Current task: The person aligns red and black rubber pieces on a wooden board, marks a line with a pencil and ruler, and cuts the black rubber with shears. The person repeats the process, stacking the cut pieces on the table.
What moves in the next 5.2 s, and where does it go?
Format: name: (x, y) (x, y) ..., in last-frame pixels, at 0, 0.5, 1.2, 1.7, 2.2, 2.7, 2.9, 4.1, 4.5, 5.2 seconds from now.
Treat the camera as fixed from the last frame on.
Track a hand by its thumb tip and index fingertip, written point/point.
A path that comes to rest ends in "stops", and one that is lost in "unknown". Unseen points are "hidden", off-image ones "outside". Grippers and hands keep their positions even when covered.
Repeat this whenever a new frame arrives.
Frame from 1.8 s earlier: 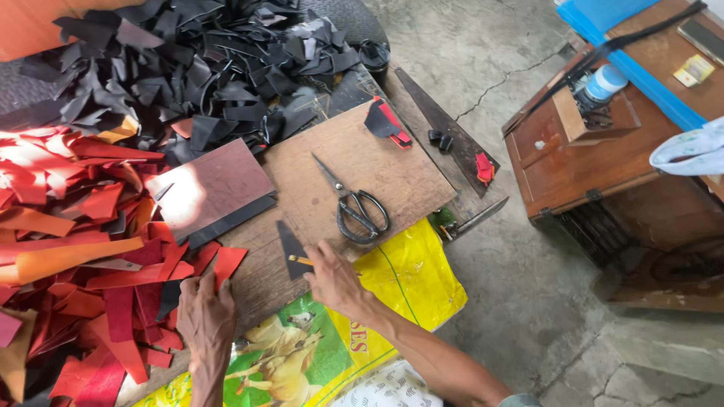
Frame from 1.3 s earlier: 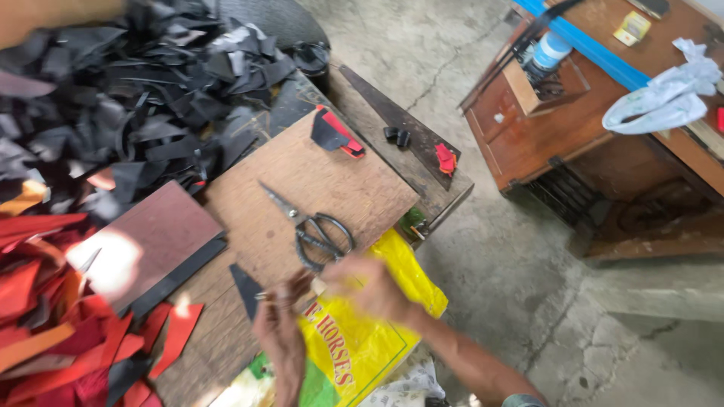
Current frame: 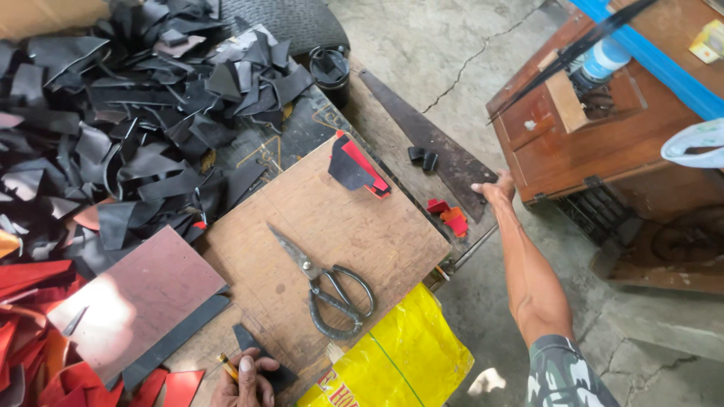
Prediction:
dark handleless saw blade: (436, 148) (494, 141) (100, 373) (242, 293) (280, 256) (256, 278) (225, 322) outside outside outside
yellow pencil: (232, 371) (238, 367) outside hidden hidden hidden hidden outside outside outside
reddish-brown rectangular board with black sheet: (140, 305) (140, 305) (140, 305) (140, 305) (140, 305) (140, 305) (140, 305) (140, 305) (167, 324) outside
left hand: (245, 360)/(254, 352) (250, 360)/(261, 351) outside/(199, 387) (212, 355)/(214, 337) (219, 320)/(223, 304) (217, 325)/(221, 304) (211, 387)/(215, 361) outside outside outside
right hand: (472, 181)/(499, 164) (526, 176)/(540, 176) outside (348, 80)/(330, 33) (353, 83)/(320, 41) (350, 99)/(331, 70) (349, 75)/(329, 43) (290, 378)/(274, 360) (232, 293)/(235, 263) (148, 287)/(147, 245)

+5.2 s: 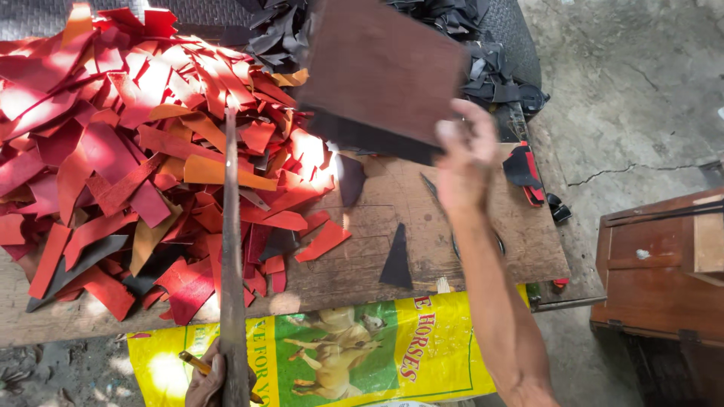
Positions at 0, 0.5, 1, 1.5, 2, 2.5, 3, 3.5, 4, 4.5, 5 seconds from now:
dark handleless saw blade: (232, 277) (171, 277) (383, 286) (401, 287) (375, 271) (412, 267) (406, 269) (406, 265) (406, 264) stops
yellow pencil: (200, 365) (269, 331) (341, 294) (343, 348) (320, 332) (361, 342) (364, 340) (364, 339) (365, 337) (354, 338) (356, 244)
reddish-brown rectangular board with black sheet: (385, 77) (282, 148) (273, 157) stops
left hand: (217, 359)/(233, 336) (240, 347)/(256, 329) (363, 294)/(373, 288) (373, 343)/(379, 337) (335, 328)/(348, 330) (387, 334)/(394, 338) (387, 325)/(392, 322) (387, 324)/(390, 317) (386, 324)/(390, 317) (371, 338)/(357, 342) (370, 235)/(365, 232)
right hand: (441, 129)/(452, 107) (343, 202)/(350, 174) (460, 229)/(460, 212) (419, 256)/(431, 231) (395, 293)/(394, 267) (407, 264)/(413, 237) (400, 263)/(400, 238) (398, 261)/(398, 236) (393, 270)/(395, 235) (390, 277)/(395, 232) (394, 279)/(397, 230)

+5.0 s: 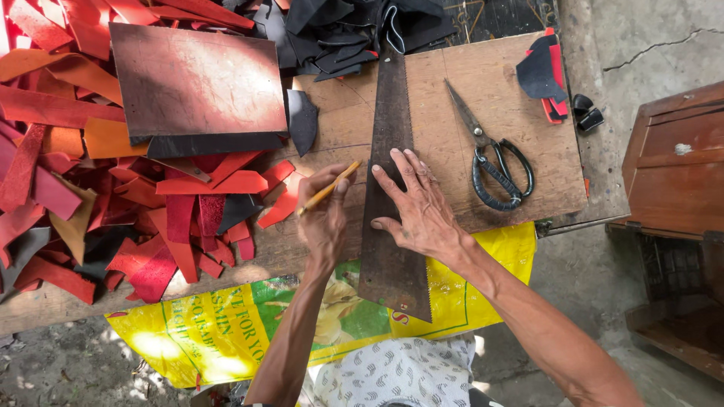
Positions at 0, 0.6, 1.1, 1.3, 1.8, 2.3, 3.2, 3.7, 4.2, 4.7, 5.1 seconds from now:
dark handleless saw blade: (394, 199) (394, 199) (393, 199) (395, 199) (394, 199) (393, 202) (409, 195) stops
yellow pencil: (329, 188) (332, 168) (342, 174) (337, 210) (336, 221) (335, 242) (333, 232) (286, 224) stops
black-handled shears: (489, 148) (489, 148) (489, 148) (489, 148) (489, 148) (489, 148) (489, 148) (485, 157) (503, 170) (448, 263) (430, 296)
black triangular rubber piece: (371, 207) (371, 207) (371, 207) (371, 207) (371, 207) (371, 207) (371, 207) (372, 219) (364, 205) (337, 186) (338, 192)
left hand: (342, 180)/(336, 175) (346, 161)/(343, 163) (357, 171)/(350, 172) (353, 198)/(346, 196) (353, 213)/(345, 209) (354, 237)/(351, 235) (329, 253)/(328, 234) (374, 193)/(371, 165) (349, 166)/(352, 159) (339, 230)/(334, 206) (354, 228)/(340, 198)
right hand: (377, 226)/(377, 169) (375, 224)/(378, 168) (377, 226)/(377, 169) (378, 226)/(377, 170) (378, 225)/(377, 170) (377, 226)/(376, 172) (476, 190)/(478, 169) (496, 192)/(496, 170) (503, 203)/(498, 183) (439, 315)/(435, 284) (404, 325)/(419, 314)

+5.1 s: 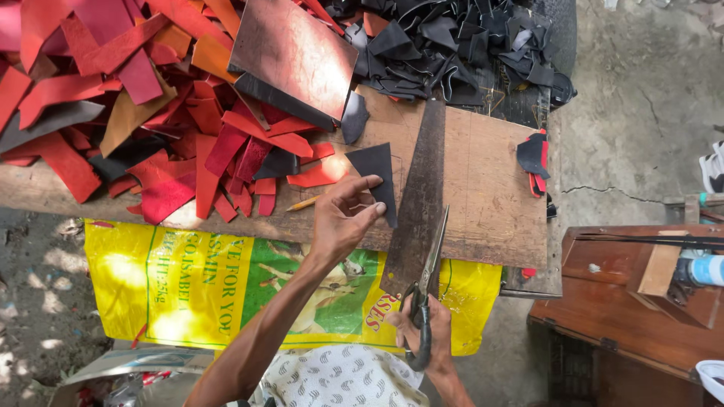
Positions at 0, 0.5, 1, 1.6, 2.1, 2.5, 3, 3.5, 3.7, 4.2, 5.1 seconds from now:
black-handled shears: (422, 294) (407, 291) (403, 287) (404, 287) (401, 284) (474, 226) (484, 198) stops
black triangular rubber piece: (377, 175) (378, 170) (384, 172) (385, 173) (358, 147) (370, 189) (397, 194) (397, 192) (397, 196) (393, 196) (399, 188)
red tapered rubber piece: (321, 171) (321, 171) (321, 171) (321, 171) (321, 171) (321, 171) (330, 170) (352, 214) (352, 225) (358, 194) (367, 206)
left hand: (383, 208)/(379, 179) (390, 220)/(380, 175) (393, 225)/(387, 179) (393, 225)/(388, 181) (357, 178)/(349, 148) (350, 192)/(348, 175) (315, 158)/(317, 150) (351, 213)/(360, 202) (346, 221)/(358, 212) (352, 209)/(363, 198) (367, 189)/(359, 167)
right hand: (390, 316)/(403, 313) (385, 306)/(391, 293) (378, 296)/(390, 291) (380, 295)/(392, 297) (381, 307)/(393, 300) (455, 243)/(483, 246) (476, 222)/(488, 198) (406, 203)/(421, 175) (399, 208)/(417, 174) (400, 208)/(413, 179) (383, 218)/(389, 212)

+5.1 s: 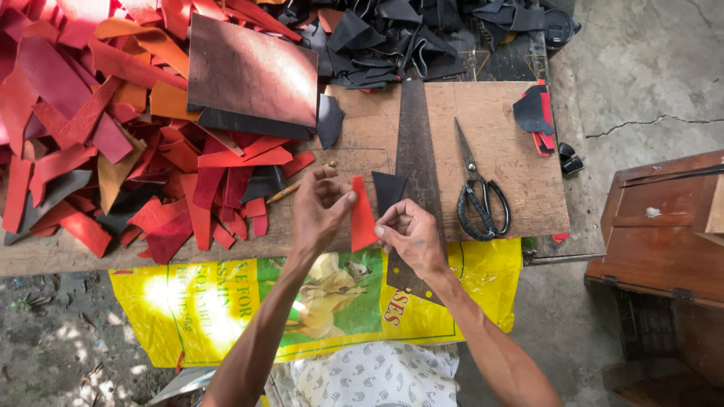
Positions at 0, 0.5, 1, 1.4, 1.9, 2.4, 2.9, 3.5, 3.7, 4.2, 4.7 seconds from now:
black triangular rubber piece: (388, 191) (385, 199) (383, 197) (384, 195) (383, 197) (381, 196) (392, 182) (384, 195) (384, 195) (401, 198) (388, 206)
red tapered rubber piece: (361, 216) (365, 214) (366, 210) (367, 210) (366, 212) (364, 210) (367, 194) (359, 200) (366, 204) (340, 192) (364, 197)
left hand: (355, 201)/(343, 181) (357, 222)/(368, 191) (360, 213)/(367, 182) (357, 218)/(364, 182) (352, 225)/(365, 177) (359, 217)/(363, 173) (349, 211)/(339, 202) (360, 221)/(356, 190) (364, 223)/(360, 189) (354, 221)/(343, 184) (373, 229)/(368, 185)
right hand: (378, 225)/(384, 217) (397, 223)/(397, 203) (392, 226)/(394, 203) (389, 229)/(397, 198) (389, 233)/(397, 192) (389, 230)/(398, 192) (381, 219)/(385, 201) (397, 218)/(397, 193) (393, 211)/(400, 178) (407, 210)/(414, 191) (394, 219)/(396, 209)

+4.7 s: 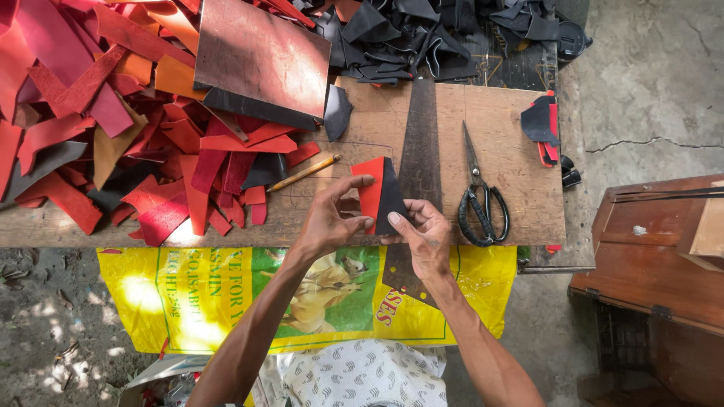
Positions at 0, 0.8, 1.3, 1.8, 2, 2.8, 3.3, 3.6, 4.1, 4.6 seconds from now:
black-handled shears: (477, 188) (477, 188) (479, 187) (475, 265) (422, 296) (406, 282) stops
black triangular rubber piece: (390, 201) (399, 203) (350, 175) (364, 166) (363, 165) (368, 173) (371, 174) stops
red tapered rubber piece: (369, 190) (343, 179) (327, 181) stops
left hand: (374, 223)/(372, 179) (348, 209)/(347, 175) (358, 199)/(318, 142) (376, 206)/(362, 154) (379, 209)/(362, 153) (383, 221)/(370, 161) (386, 221)/(373, 161) (387, 220)/(374, 162) (383, 207)/(373, 160) (385, 206)/(375, 160)
right hand: (395, 215)/(398, 205) (405, 216)/(404, 201) (484, 218)/(497, 194) (445, 294)/(453, 284) (400, 325)/(407, 305) (379, 304)/(398, 287) (381, 297)/(401, 291) (387, 293)/(403, 292) (400, 298)/(408, 296) (403, 298)/(411, 299)

